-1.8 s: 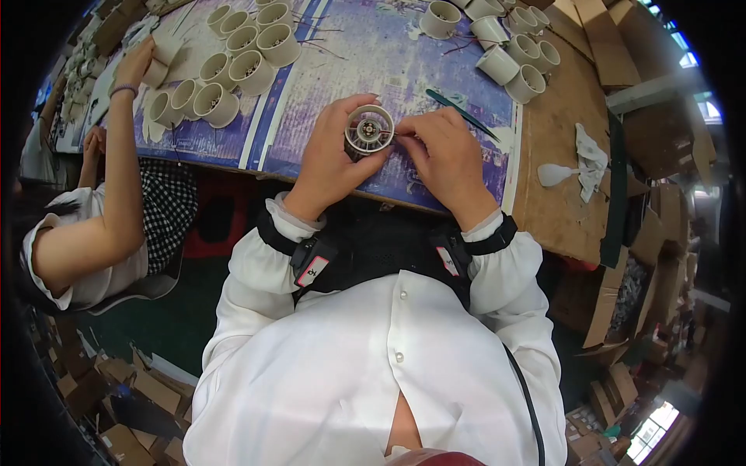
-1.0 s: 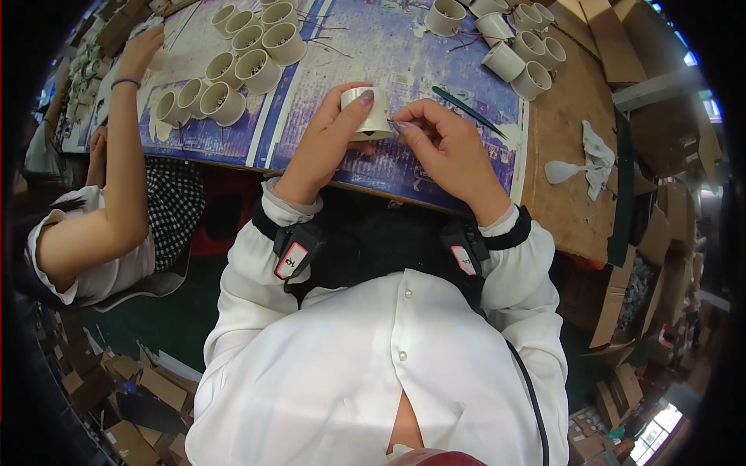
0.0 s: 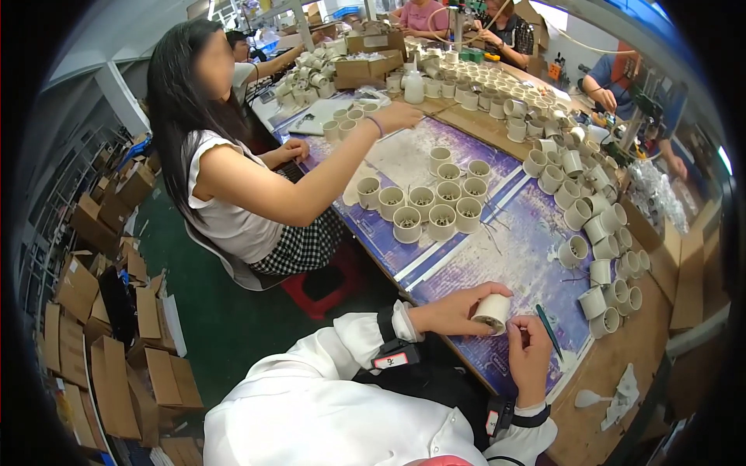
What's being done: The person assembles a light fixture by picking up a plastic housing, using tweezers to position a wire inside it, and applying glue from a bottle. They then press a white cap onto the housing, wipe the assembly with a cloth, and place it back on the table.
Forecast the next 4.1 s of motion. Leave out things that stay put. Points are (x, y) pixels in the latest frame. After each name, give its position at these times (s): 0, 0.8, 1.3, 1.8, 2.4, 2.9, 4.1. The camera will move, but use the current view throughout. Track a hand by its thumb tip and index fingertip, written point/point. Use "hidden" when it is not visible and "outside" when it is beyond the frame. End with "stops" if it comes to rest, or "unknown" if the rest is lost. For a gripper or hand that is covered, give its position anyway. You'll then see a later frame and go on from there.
white cylindrical housing with wires: (491, 313) (503, 323) (505, 337) (490, 333) (487, 326) (489, 324) (496, 325)
left hand: (490, 335)/(510, 297) (496, 336)/(521, 310) (501, 340)/(517, 326) (481, 350)/(492, 326) (486, 338)/(511, 313) (494, 336)/(507, 312) (496, 337)/(513, 302)
right hand: (513, 326)/(513, 324) (523, 335)/(523, 333) (521, 348)/(521, 343) (504, 351)/(506, 347) (498, 363)/(496, 348) (512, 359)/(511, 348) (534, 330)/(538, 324)

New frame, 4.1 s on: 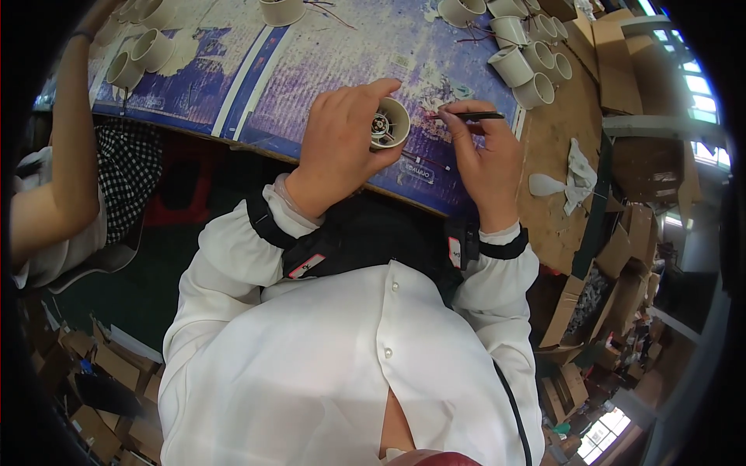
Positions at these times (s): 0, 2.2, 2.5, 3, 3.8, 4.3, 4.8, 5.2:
white cylindrical housing with wires: (388, 123) hidden (387, 121) (386, 122) (385, 121) (385, 121) (385, 121) (335, 88)
dark green tweezers: (469, 115) (450, 120) (447, 124) (443, 126) (446, 123) (442, 120) (439, 117) (500, 132)
right hand: (448, 115)/(450, 105) (421, 122)/(437, 110) (417, 126)/(432, 113) stops

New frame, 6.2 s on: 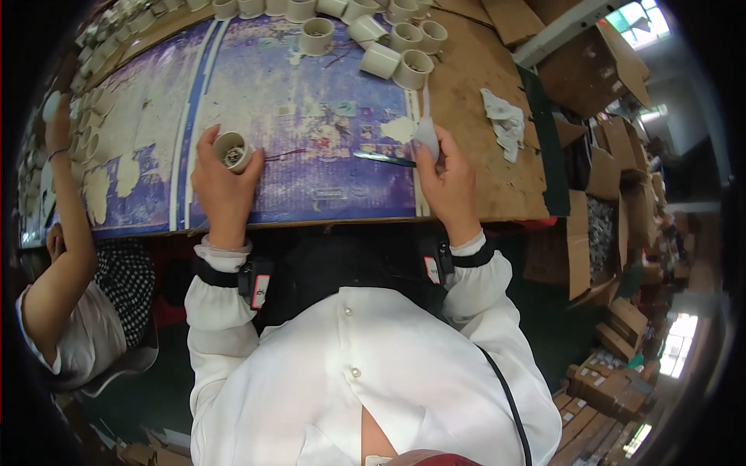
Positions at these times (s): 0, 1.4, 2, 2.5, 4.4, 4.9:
white cylindrical housing with wires: (232, 153) (243, 158) (245, 157) (245, 158) (263, 159) (263, 159)
small translucent glue bottle: (425, 136) (354, 164) (355, 162) (352, 162) (357, 154) (354, 152)
left hand: (257, 150)/(218, 126) (263, 168)/(234, 133) (265, 171)/(236, 133) (273, 170)/(239, 134) (288, 177)/(253, 135) unknown
right hand: (417, 148)/(426, 128) (360, 173)/(352, 145) (364, 173)/(355, 144) (362, 174)/(352, 144) (375, 166)/(358, 133) (377, 162)/(354, 130)

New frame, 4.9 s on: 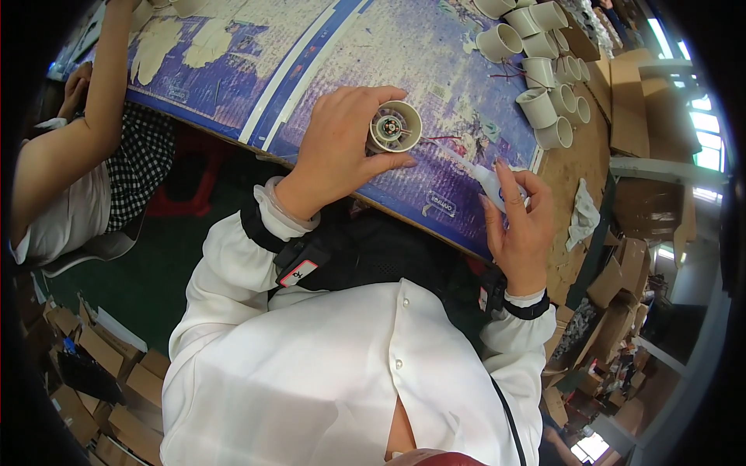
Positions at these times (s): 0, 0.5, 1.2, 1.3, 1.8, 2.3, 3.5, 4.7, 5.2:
white cylindrical housing with wires: (395, 128) (395, 128) (394, 128) (394, 127) (393, 128) (392, 129) (239, 46) (245, 35) (245, 35)
small translucent glue bottle: (491, 185) (493, 185) (494, 182) (494, 182) (492, 184) (479, 192) (553, 204) (560, 218) (560, 218)
white cylindrical housing with wires: (537, 108) (537, 108) (537, 108) (537, 108) (537, 108) (537, 108) (537, 108) (517, 98) (406, 120)
right hand: (492, 198)/(500, 164) (496, 198)/(502, 163) (499, 198)/(505, 161) (499, 198)/(506, 160) (493, 198)/(503, 161) (475, 204)/(493, 170) (548, 208)/(549, 188) (516, 117)/(539, 96) (442, 137)/(449, 95)

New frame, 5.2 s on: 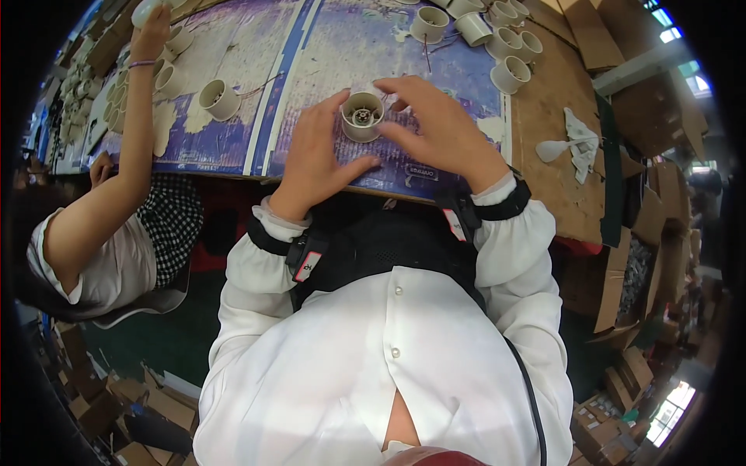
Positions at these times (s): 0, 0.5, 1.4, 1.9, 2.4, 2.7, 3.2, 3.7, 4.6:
white cylindrical housing with wires: (362, 116) (360, 127) (350, 120) (359, 122) (364, 117) (360, 136) (369, 149) (376, 158) (377, 161)
left hand: (371, 150)/(346, 93) (373, 143)/(357, 98) (334, 93)/(363, 106) (343, 94)/(366, 103) (372, 135)/(366, 107) (371, 155)/(361, 115) (370, 160)/(367, 137) (390, 185)/(377, 145) (383, 176)/(383, 137)
right hand: (395, 117)/(384, 82) (397, 123)/(384, 103) (394, 119)/(386, 108) (382, 129)/(376, 108) (391, 127)/(387, 104) (419, 138)/(414, 121) (407, 151)/(404, 138) (406, 161)/(402, 153) (405, 161)/(403, 153)

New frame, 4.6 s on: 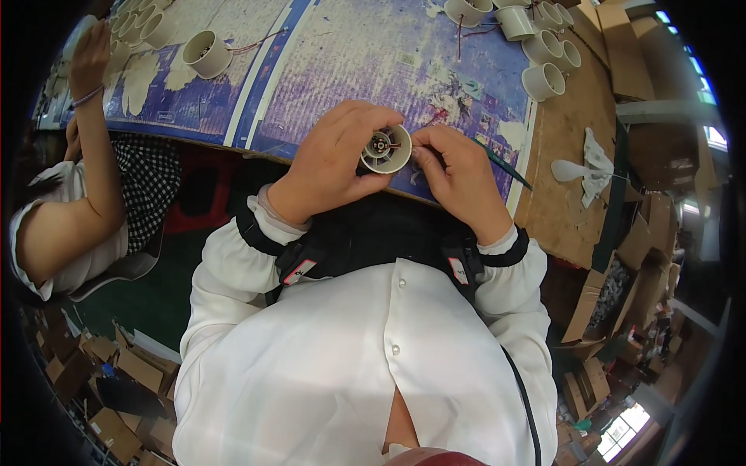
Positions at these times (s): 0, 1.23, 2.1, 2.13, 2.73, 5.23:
dark green tweezers: (505, 165) (505, 165) (505, 165) (505, 165) (505, 165) (433, 76)
white cylindrical housing with wires: (385, 147) (389, 134) (389, 133) (389, 133) (384, 122) (375, 105)
left hand: (388, 164)/(399, 123) (399, 144)/(399, 103) (393, 148)/(399, 105) (393, 147)/(399, 104) (395, 130)/(399, 93) (387, 120)/(373, 75)
right hand: (416, 152)/(415, 142) (432, 163)/(432, 158) (418, 148)/(417, 140) (418, 149)/(417, 141) (440, 167)/(437, 156) (404, 86)/(411, 73)

